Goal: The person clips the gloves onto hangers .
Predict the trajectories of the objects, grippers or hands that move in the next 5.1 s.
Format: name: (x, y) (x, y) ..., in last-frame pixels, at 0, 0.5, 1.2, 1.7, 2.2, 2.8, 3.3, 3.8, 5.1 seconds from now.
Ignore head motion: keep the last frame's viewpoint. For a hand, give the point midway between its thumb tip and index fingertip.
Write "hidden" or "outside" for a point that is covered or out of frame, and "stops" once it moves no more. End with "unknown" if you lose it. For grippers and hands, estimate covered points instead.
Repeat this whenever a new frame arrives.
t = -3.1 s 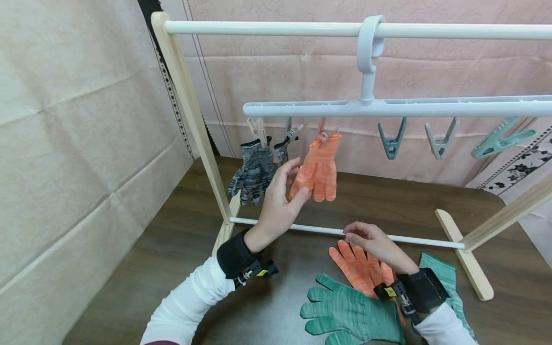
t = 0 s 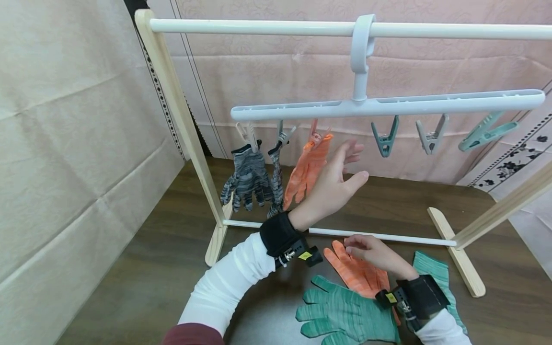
orange knit glove: (360, 272) (360, 272) (360, 272) (360, 272) (356, 266) (353, 264) (356, 261) (356, 259) (356, 255)
green knit glove: (348, 313) (348, 313) (348, 313) (348, 313) (348, 313) (348, 313) (344, 295) stops
left hand: (360, 155) (365, 152) (374, 143) (375, 137) (377, 139) (381, 142) (385, 141) (387, 136) (387, 134)
right hand: (343, 248) (343, 245) (342, 243) (340, 242) (341, 245) (338, 246) (342, 242) (344, 245) (373, 268)

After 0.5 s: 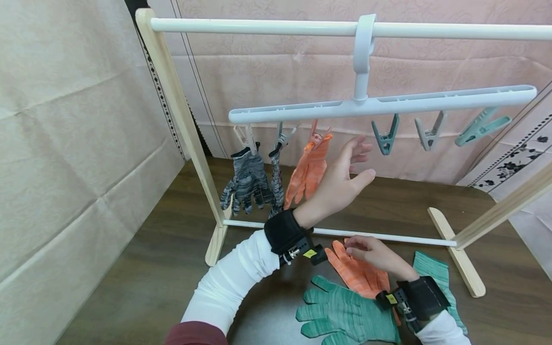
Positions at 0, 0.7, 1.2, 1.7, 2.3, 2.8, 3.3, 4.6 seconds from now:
orange knit glove: (360, 272) (360, 272) (360, 272) (356, 269) (354, 267) (357, 263) (356, 262) (357, 258)
green knit glove: (348, 313) (348, 313) (348, 313) (348, 313) (348, 313) (345, 299) stops
left hand: (367, 154) (376, 144) (376, 139) (379, 141) (384, 144) (387, 143) (389, 138) (389, 136)
right hand: (344, 248) (343, 245) (341, 244) (342, 248) (339, 248) (343, 245) (345, 248) (375, 270)

